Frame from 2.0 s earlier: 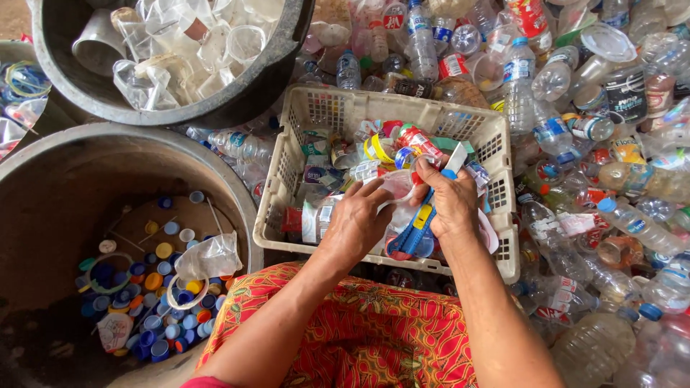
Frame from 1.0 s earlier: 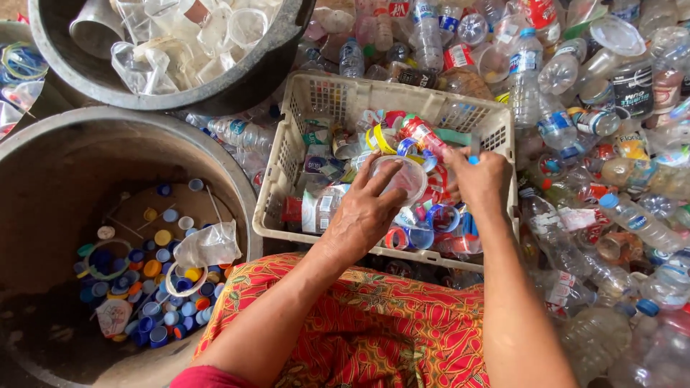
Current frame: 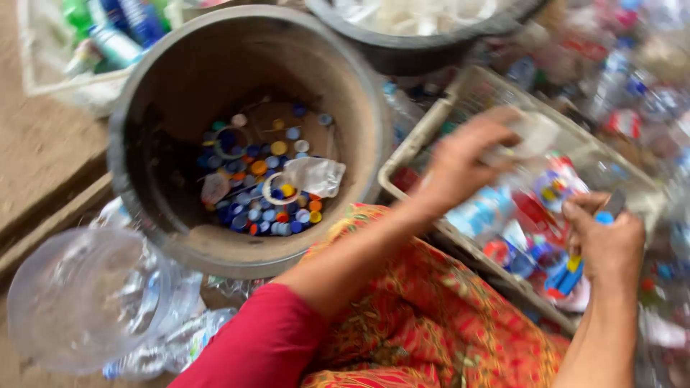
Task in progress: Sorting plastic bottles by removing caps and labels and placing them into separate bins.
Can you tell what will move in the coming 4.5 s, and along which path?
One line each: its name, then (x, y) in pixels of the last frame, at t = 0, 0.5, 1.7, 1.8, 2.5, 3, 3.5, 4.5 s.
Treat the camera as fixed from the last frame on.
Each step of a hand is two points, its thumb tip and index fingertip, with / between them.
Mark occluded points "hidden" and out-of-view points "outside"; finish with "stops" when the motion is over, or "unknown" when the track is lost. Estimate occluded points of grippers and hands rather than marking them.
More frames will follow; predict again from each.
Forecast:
blue utility knife: (577, 259) outside (584, 291) (661, 261) (566, 191) (416, 131) (475, 181) (491, 204)
small clear plastic bottle: hidden hidden (547, 225) (520, 211) (509, 214) (310, 219) (403, 149) (477, 135)
blue bottle cap: hidden hidden (587, 205) (554, 182) (454, 147) (375, 120) hidden hidden
printed plastic bottle label: hidden hidden hidden hidden hidden (299, 242) (397, 178) (476, 153)
left hand: (506, 170)/(509, 144) (289, 170)/(286, 157) (565, 243)/(564, 206) (537, 220)/(539, 187) (503, 212)/(513, 200) (307, 214)/(332, 192) (406, 131)/(415, 111) (485, 94)/(484, 98)
right hand: (578, 211)/(587, 209) outside (652, 222)/(616, 224) (683, 215)/(672, 214) (536, 203)/(535, 189) (387, 138)/(379, 103) (439, 172)/(455, 136) (492, 214)/(495, 211)

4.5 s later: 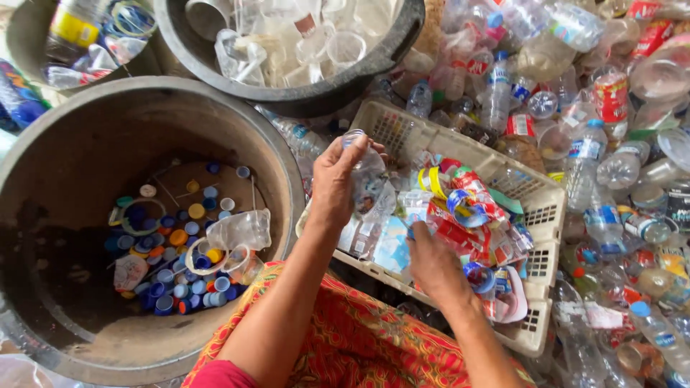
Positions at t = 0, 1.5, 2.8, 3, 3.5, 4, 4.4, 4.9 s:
blue utility knife: (411, 233) (423, 233) (467, 248) (427, 240) (443, 246) (415, 225) (447, 240) (457, 232)
small clear plastic bottle: (369, 181) (389, 199) (411, 209) (404, 207) (398, 209) (389, 199) (377, 185) (400, 208)
printed plastic bottle label: (372, 198) (394, 217) (412, 231) (409, 222) (395, 236) (390, 216) (381, 201) (402, 232)
left hand: (364, 143)/(368, 144) (391, 160)/(391, 173) (406, 172)/(420, 174) (396, 168)/(398, 174) (414, 184)/(408, 179) (412, 180)/(400, 164) (383, 153)/(376, 145) (409, 174)/(408, 169)
right hand: (413, 243)/(416, 239) (391, 231)/(414, 224) (443, 225)/(444, 215) (398, 240)/(422, 207) (418, 228)/(428, 226) (411, 229)/(415, 227) (425, 238)/(435, 239) (427, 222)/(432, 219)

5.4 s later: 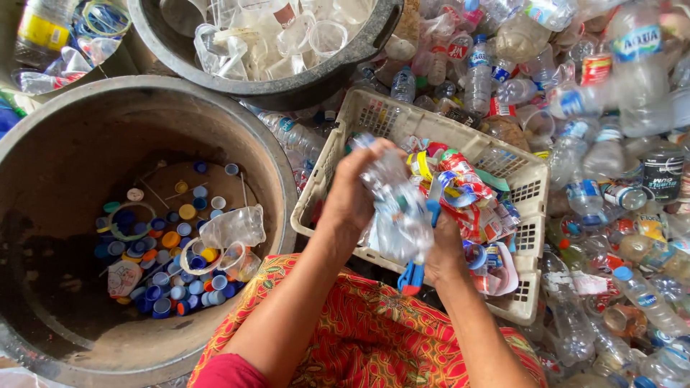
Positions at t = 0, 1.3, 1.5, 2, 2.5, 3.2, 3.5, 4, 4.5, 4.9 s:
blue utility knife: (424, 237) (413, 230) (458, 216) (439, 225) (451, 235) (448, 277) (484, 231) (439, 219) (433, 236) (451, 248)
small clear plastic bottle: (396, 199) (390, 185) (409, 187) (397, 187) (408, 200) (393, 197) (386, 189) (387, 187) (402, 202) (404, 214)
printed plastic bottle label: (397, 207) (393, 198) (410, 205) (414, 208) (418, 211) (393, 313) (480, 196) hidden hidden hidden
left hand: (373, 144)/(386, 139) (398, 154)/(388, 145) (411, 173)/(405, 150) (419, 180)/(405, 174) (430, 184)/(414, 177) (408, 173)/(407, 181) (391, 157)/(385, 163) (377, 146)/(377, 147) (411, 181)/(403, 176) (400, 187)/(399, 188)
right hand: (410, 217)/(413, 216) (405, 218)/(406, 214) (424, 212)/(431, 211) (422, 211)/(418, 209) (450, 199)/(453, 194) (445, 270)/(444, 279) (498, 191)/(489, 181) (412, 206)/(419, 185) (412, 218)/(417, 203) (415, 246)/(430, 229)

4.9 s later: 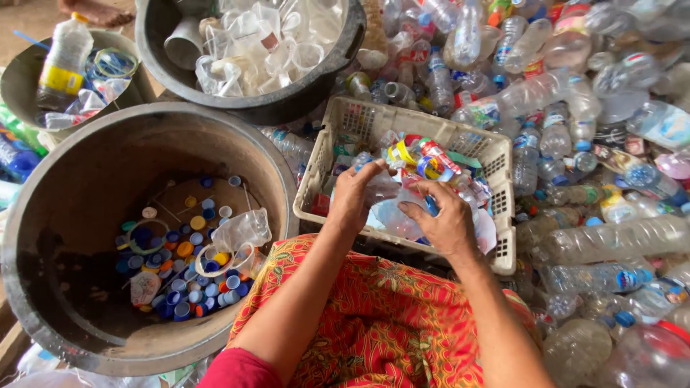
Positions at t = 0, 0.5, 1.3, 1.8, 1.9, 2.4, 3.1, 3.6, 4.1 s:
blue utility knife: (430, 205) outside outside outside (598, 369) (574, 300) (614, 211) (494, 174) (219, 206)
small clear plastic bottle: (388, 183) outside hidden hidden hidden hidden hidden hidden hidden
clear water bottle with blue label: (595, 278) (595, 278) (595, 278) (595, 278) (595, 278) (582, 271) (519, 213) (385, 254) (172, 387)
light blue bottle cap: (646, 276) (646, 276) (646, 276) (646, 276) (646, 276) (637, 269) (565, 200) (455, 198) (200, 224)
left hand: (382, 161)/(382, 165) (636, 383)/(585, 357) outside (510, 261)/(517, 263) (488, 232)/(495, 236) (498, 248)/(504, 256) (535, 240)/(520, 187) (402, 253)/(400, 233) (155, 347)/(188, 317)
right hand: (401, 208)/(411, 193) outside outside outside (591, 363)/(587, 368) (581, 268)/(590, 287) (589, 193)/(587, 200) (466, 213)/(448, 188) (206, 232)/(193, 223)

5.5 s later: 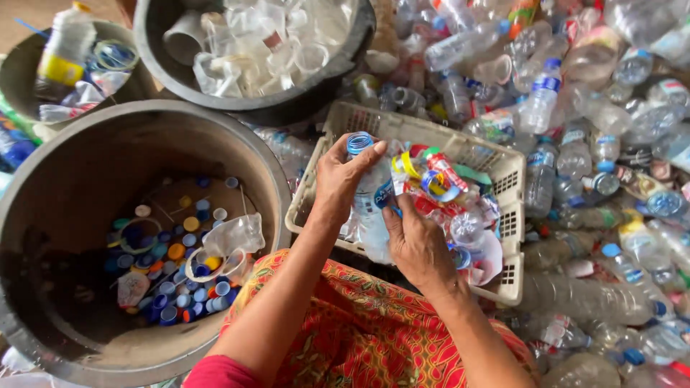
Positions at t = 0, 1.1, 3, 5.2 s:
blue utility knife: (397, 199) (450, 196) outside (436, 101)
clear water bottle with blue label: (374, 203) (407, 229) hidden hidden
large dirty plastic bottle: (582, 374) (582, 374) (582, 374) (347, 181)
left hand: (382, 151)/(374, 141) (387, 149)/(396, 157) outside (351, 244)/(297, 168)
right hand: (387, 209)/(392, 204) (420, 196)/(425, 198) outside (357, 124)/(394, 99)

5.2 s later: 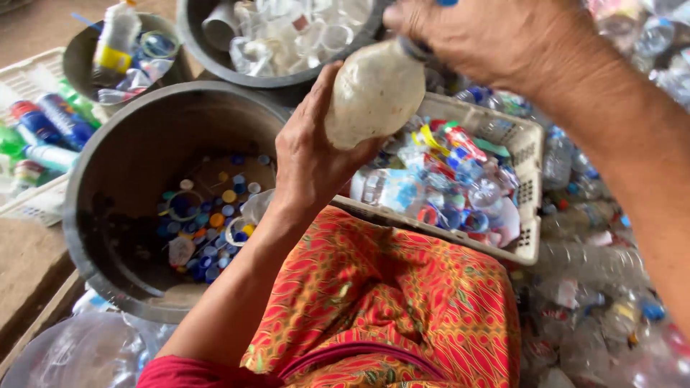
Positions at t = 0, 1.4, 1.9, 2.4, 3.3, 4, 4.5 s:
blue utility knife: (444, 3) (242, 247) (76, 282) (17, 339) (304, 253) outside outside
large dirty plastic bottle: (372, 95) (91, 338) (66, 338) (33, 366) (142, 278) outside outside
left hand: (376, 142)/(335, 66) (55, 370)/(68, 338) (123, 358)/(165, 308) (122, 357)/(162, 319) (118, 278)/(139, 253) outside outside
right hand: (382, 25)/(411, 8) (240, 278)/(209, 238) (93, 316)/(40, 274) (39, 364)/outside (293, 286)/(279, 242) outside outside

